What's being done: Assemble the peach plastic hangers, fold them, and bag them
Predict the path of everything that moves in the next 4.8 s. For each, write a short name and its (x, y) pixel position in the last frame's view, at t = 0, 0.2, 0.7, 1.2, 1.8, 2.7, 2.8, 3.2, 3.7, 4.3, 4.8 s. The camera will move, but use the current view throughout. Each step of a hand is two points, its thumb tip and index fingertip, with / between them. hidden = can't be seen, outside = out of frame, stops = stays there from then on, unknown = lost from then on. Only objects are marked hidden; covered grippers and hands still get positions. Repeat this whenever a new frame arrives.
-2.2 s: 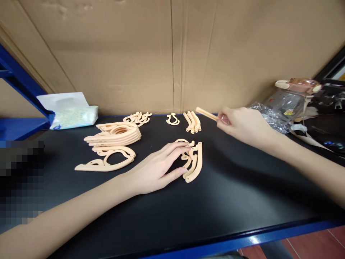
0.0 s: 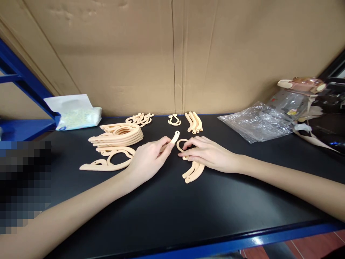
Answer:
peach curved hanger arm: (169, 146) (172, 148) (177, 152) (180, 156) (181, 155) (180, 155) (180, 154) (183, 154) (184, 157) (183, 158) (182, 161)
peach hanger hook: (182, 145) (185, 146) (197, 138) (199, 137) (197, 139) (178, 144) (178, 143) (183, 128) (181, 139) (182, 137) (185, 135)
left hand: (172, 144)/(169, 152) (176, 147)/(164, 157) (178, 156)/(172, 162) (179, 160)/(173, 165) (180, 160)/(174, 164) (179, 159)/(174, 164) (179, 159)/(175, 163) (181, 159)/(180, 159) (181, 161)/(183, 161) (180, 161)/(178, 165) (182, 164)/(176, 168)
right hand: (190, 159)/(179, 157) (189, 160)/(183, 160) (194, 148)/(191, 149) (194, 151)/(191, 151) (195, 150)/(189, 148) (189, 163)/(187, 151) (189, 157)/(185, 147) (194, 140)/(187, 140) (192, 148)/(185, 146) (192, 153)/(185, 152) (194, 158)/(186, 158)

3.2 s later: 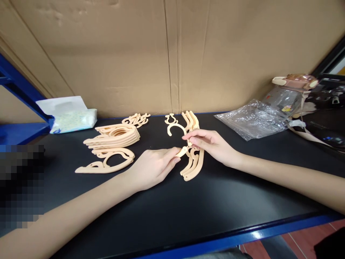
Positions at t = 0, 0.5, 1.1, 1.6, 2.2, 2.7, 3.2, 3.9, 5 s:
peach curved hanger arm: (179, 154) (180, 157) (179, 158) (179, 161) (178, 157) (178, 155) (173, 150) (165, 157) (153, 172)
peach hanger hook: (178, 128) (177, 139) (178, 137) (181, 135) (176, 131) (179, 127) (182, 123) (167, 124) (167, 130)
left hand: (177, 159)/(177, 159) (178, 161)/(179, 161) (176, 161)/(174, 165) (178, 164)/(173, 168) (178, 159)/(172, 166) (177, 157)/(176, 164) (176, 151)/(177, 155) (175, 150)/(173, 140) (176, 155)/(178, 148)
right hand: (190, 140)/(183, 140) (187, 147)/(181, 146) (187, 152)/(181, 152) (190, 157)/(182, 158) (190, 155)/(186, 156) (190, 156)/(187, 156) (193, 143)/(189, 147) (199, 135)/(200, 147) (188, 181)/(193, 175)

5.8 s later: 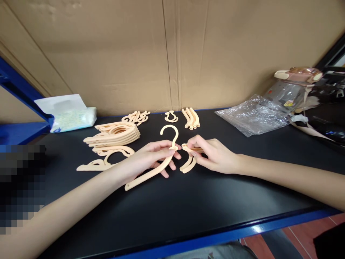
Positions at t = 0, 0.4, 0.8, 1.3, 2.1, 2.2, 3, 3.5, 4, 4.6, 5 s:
peach curved hanger arm: (153, 172) (154, 171) (154, 171) (159, 175) (154, 173) (154, 174) (155, 173) (164, 167) (174, 148) (180, 153) (182, 141)
peach curved hanger arm: (199, 151) (201, 150) (201, 147) (201, 148) (200, 148) (200, 148) (200, 148) (204, 142) (204, 137) (223, 146) (227, 142)
peach hanger hook: (171, 129) (172, 129) (175, 132) (180, 135) (178, 135) (178, 135) (175, 130) (172, 127) (184, 115) (202, 115) (205, 115)
left hand: (178, 151)/(182, 152) (178, 151)/(184, 149) (178, 149)/(185, 150) (184, 160)/(191, 158) (179, 155)/(187, 148) (179, 156)/(187, 147) (181, 154)/(187, 145) (181, 151)/(187, 147) (182, 151)/(183, 148) (184, 157)/(183, 160) (174, 146)/(173, 145)
right hand: (192, 154)/(191, 151) (189, 153)/(190, 148) (188, 153)/(186, 152) (189, 154)/(189, 153) (189, 157)/(187, 156) (189, 157)/(187, 157) (188, 156)/(187, 154) (189, 144)/(191, 143) (194, 136)/(195, 128) (186, 157)/(179, 150) (188, 144)/(183, 143)

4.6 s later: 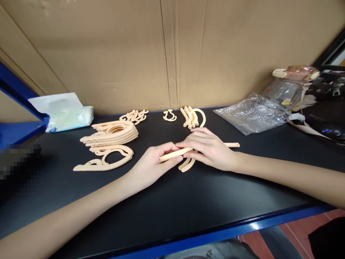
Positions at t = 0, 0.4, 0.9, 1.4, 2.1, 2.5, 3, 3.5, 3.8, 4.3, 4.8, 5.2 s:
peach curved hanger arm: (179, 152) (180, 140) (183, 137) (183, 136) (183, 137) (183, 137) (183, 137) (182, 138) (183, 138) (182, 138) (181, 141) (180, 144)
peach curved hanger arm: (222, 145) (226, 140) (229, 141) (229, 141) (229, 142) (228, 142) (228, 142) (228, 141) (228, 141) (228, 141) (226, 141) (225, 140)
small peach hanger clip: (191, 162) (191, 162) (193, 158) (177, 177) (179, 171) (166, 177) (171, 183) (170, 176) (157, 155) (147, 141) (152, 144) (154, 147)
small peach hanger clip: (187, 160) (187, 160) (188, 154) (182, 153) stops
left hand: (183, 156)/(182, 159) (173, 145)/(172, 144) (188, 178)/(193, 168) (190, 184)/(181, 168) (183, 171)/(175, 175) (169, 153)/(168, 159) (180, 183)/(174, 178) (176, 173)/(172, 177) (166, 153)/(157, 157) (151, 140)/(147, 146) (168, 149)/(152, 149) (169, 150)/(151, 152)
right hand: (184, 156)/(177, 149) (187, 143)/(182, 142) (188, 138)/(185, 140) (189, 138)/(185, 139) (188, 140)/(185, 140) (188, 140)/(185, 140) (189, 141)/(186, 140) (188, 141)/(185, 140) (189, 141)/(185, 141) (188, 141)/(186, 142) (187, 144)/(184, 144) (186, 146)/(182, 145)

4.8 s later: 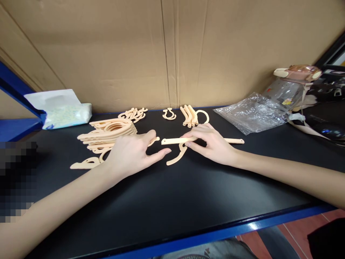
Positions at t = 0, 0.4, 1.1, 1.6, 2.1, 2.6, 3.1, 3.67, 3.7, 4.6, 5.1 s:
peach curved hanger arm: (180, 140) (179, 142) (179, 145) (178, 145) (178, 145) (178, 145) (178, 145) (179, 144) (179, 144) (177, 151) (172, 150)
peach curved hanger arm: (225, 140) (224, 140) (223, 139) (222, 140) (222, 140) (222, 139) (222, 140) (223, 140) (223, 140) (218, 140) (206, 139)
peach hanger hook: (203, 114) (202, 113) (202, 112) (201, 114) (201, 115) (200, 117) (199, 120) (199, 117) (200, 116) (187, 121) (181, 123)
small peach hanger clip: (150, 142) (152, 145) (155, 149) hidden hidden hidden hidden (168, 128) (171, 127) (174, 142) (172, 138)
left hand: (166, 148)/(150, 148) (168, 148)/(149, 151) (165, 150)/(152, 155) (168, 150)/(152, 154) (167, 150)/(152, 151) (168, 150)/(152, 151) (166, 149)/(153, 151) (158, 144)/(166, 141) (158, 144)/(167, 140) (171, 155)/(170, 144) (165, 154)/(173, 149)
right hand: (186, 143)/(183, 143) (184, 145)/(181, 144) (184, 147)/(179, 145) (185, 146)/(180, 146) (184, 147)/(181, 147) (184, 147)/(181, 148) (184, 148)/(182, 149) (185, 146)/(186, 146) (185, 146)/(187, 146) (184, 152)/(182, 147) (187, 146)/(183, 140)

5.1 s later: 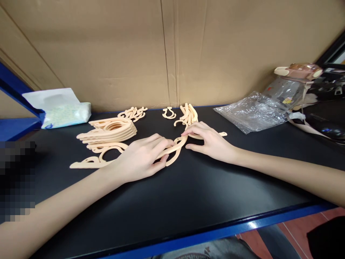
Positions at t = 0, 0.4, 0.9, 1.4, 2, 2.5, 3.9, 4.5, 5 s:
peach curved hanger arm: (172, 149) (174, 146) (174, 136) (170, 142) (159, 141) (156, 142) (164, 137) (161, 138) (163, 136)
peach curved hanger arm: (206, 137) (208, 142) (210, 139) (204, 143) (181, 156) (175, 159) (176, 162) (176, 157) (176, 157)
peach hanger hook: (181, 122) (180, 131) (182, 129) (178, 132) (170, 141) (172, 146) (171, 144) (167, 141) (169, 138)
small peach hanger clip: (172, 137) (170, 133) (168, 129) (165, 132) (165, 134) (166, 135) (175, 137) (174, 137) (176, 135)
small peach hanger clip: (177, 155) (177, 155) (180, 153) (191, 161) (186, 165) (184, 167) (204, 183) (215, 164) (212, 156)
left hand: (165, 154)/(173, 148) (159, 146)/(173, 144) (179, 172)/(181, 163) (176, 170)/(186, 171) (168, 147)/(161, 150) (168, 149)/(160, 145) (170, 150)/(174, 142) (190, 159)/(189, 159) (186, 158)/(189, 159)
right hand: (187, 145)/(183, 139) (186, 147)/(183, 146) (189, 142)/(184, 137) (186, 146)/(182, 144) (184, 160)/(184, 158) (188, 168)/(185, 168) (187, 176)/(210, 160) (207, 151)/(220, 146) (211, 152)/(205, 154)

